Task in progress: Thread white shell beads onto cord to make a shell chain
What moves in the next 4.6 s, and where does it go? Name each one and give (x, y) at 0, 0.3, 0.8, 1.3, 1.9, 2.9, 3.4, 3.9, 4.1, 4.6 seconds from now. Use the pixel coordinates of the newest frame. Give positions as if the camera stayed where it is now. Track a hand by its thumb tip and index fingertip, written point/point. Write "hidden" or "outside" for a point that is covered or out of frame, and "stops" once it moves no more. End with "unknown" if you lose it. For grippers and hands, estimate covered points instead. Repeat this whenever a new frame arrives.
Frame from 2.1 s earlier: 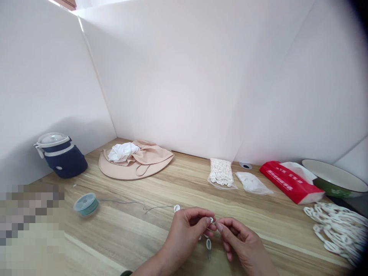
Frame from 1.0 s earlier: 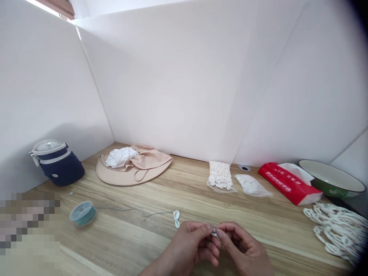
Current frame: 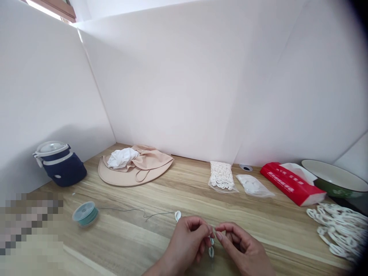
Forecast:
cord strung with white shells: (212, 240) (211, 236) (215, 229) (216, 229) (215, 233) (214, 224) (216, 227) (216, 227) stops
left hand: (209, 228)/(213, 236) (211, 218)/(220, 233) (215, 226)/(226, 236) (218, 226)/(226, 229) (221, 229)/(223, 223) (215, 223)/(217, 218) (219, 226)/(221, 222) (218, 224)/(221, 224) (218, 224)/(221, 222) (221, 227)/(222, 223)
right hand: (216, 232)/(215, 234) (222, 228)/(222, 232) (219, 230)/(218, 235) (218, 231)/(217, 233) (220, 229)/(216, 233) (227, 230)/(228, 238) (225, 230)/(225, 238) (225, 233)/(220, 228) (225, 232)/(220, 228) (222, 234)/(217, 232)

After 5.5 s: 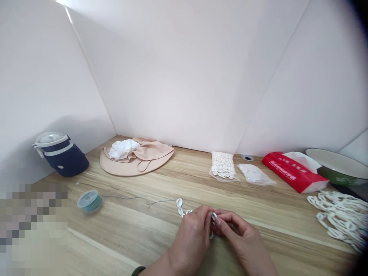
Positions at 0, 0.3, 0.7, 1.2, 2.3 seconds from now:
left hand: (212, 212)/(219, 221) (210, 206)/(215, 213) (216, 216)/(221, 214) (216, 216)/(217, 215) (219, 218)/(220, 218)
right hand: (216, 218)/(215, 225) (218, 215)/(217, 221) (220, 215)/(215, 218) (225, 211)/(217, 208) (220, 223)/(221, 229)

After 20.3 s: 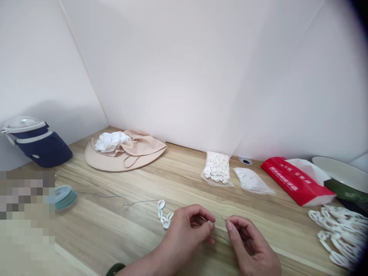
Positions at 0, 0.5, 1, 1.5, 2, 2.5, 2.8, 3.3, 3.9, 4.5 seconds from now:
cord strung with white shells: (167, 220) (214, 220) (213, 221) (214, 224) (213, 219) (213, 220) (213, 222) (211, 225) (213, 224) (208, 244)
left hand: (215, 224)/(216, 224) (218, 222)/(215, 213) (216, 221)/(215, 216) (217, 218)/(214, 223) (220, 226)/(217, 214) (220, 225)/(217, 212) (223, 230)/(219, 215) (215, 219)/(218, 214) (213, 220)/(219, 208) (209, 202)/(213, 187)
right hand: (226, 223)/(227, 224) (219, 226)/(220, 227) stops

